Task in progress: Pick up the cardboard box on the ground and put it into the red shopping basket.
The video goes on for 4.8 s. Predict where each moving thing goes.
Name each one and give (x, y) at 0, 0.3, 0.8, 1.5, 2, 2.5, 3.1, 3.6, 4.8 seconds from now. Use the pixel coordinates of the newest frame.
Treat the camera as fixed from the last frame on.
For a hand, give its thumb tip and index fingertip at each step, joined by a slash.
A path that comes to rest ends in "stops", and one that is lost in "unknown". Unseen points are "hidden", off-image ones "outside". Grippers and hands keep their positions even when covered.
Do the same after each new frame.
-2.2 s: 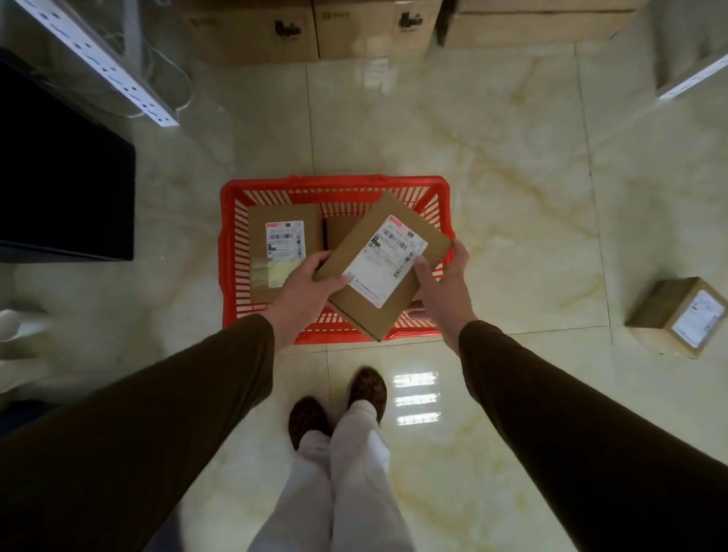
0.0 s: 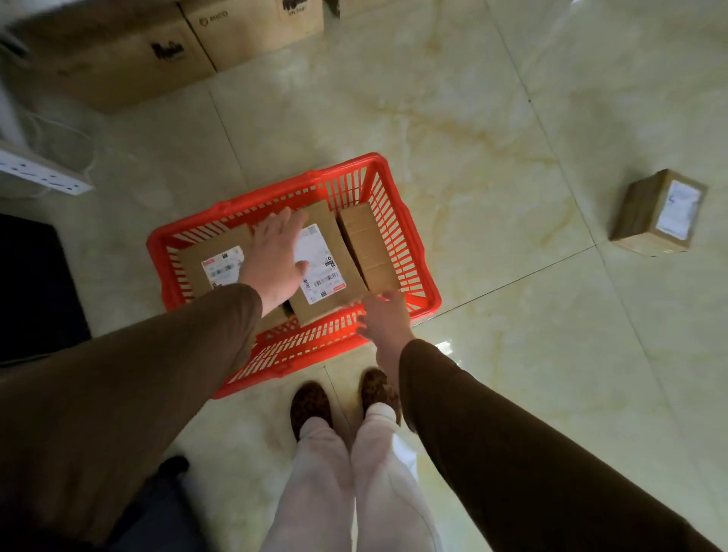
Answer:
small cardboard box with white label: (662, 213) (662, 213) (662, 213) (662, 213) (662, 213) (667, 209) (676, 159) (549, 201) (397, 234)
left hand: (306, 261)/(301, 207) (405, 264)/(394, 207) (627, 280)/(609, 230) outside/(723, 192) (709, 210)/(673, 195) (669, 218)/(656, 202) (681, 185)/(658, 160) (564, 233)/(526, 218) (375, 221)/(357, 185)
right hand: (362, 304)/(368, 298) (492, 268)/(496, 263) (706, 298)/(692, 294) outside outside (696, 226)/(680, 222) outside/(727, 168) (615, 197)/(592, 198) (422, 270)/(432, 274)

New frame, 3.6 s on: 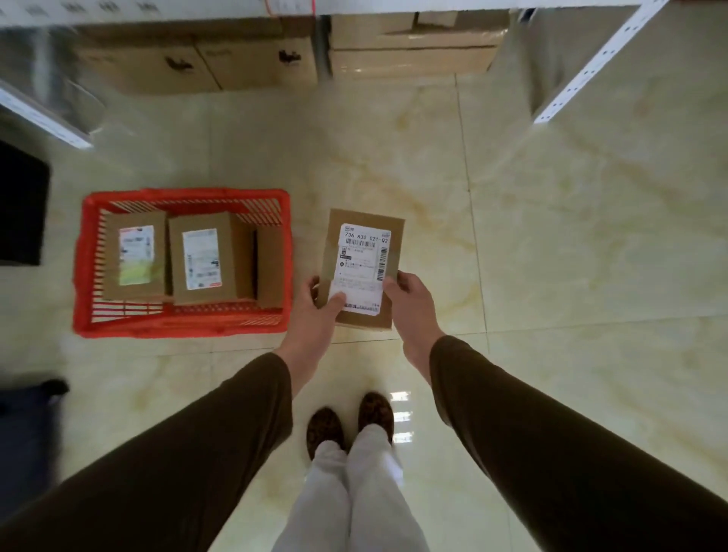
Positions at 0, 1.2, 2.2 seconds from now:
small cardboard box with white label: (361, 267) (252, 255) (259, 264)
left hand: (339, 292)/(323, 272) (220, 238)/(224, 208) (228, 236)/(253, 216)
right hand: (391, 279)/(387, 275) (246, 287)/(265, 294) (241, 291)/(236, 298)

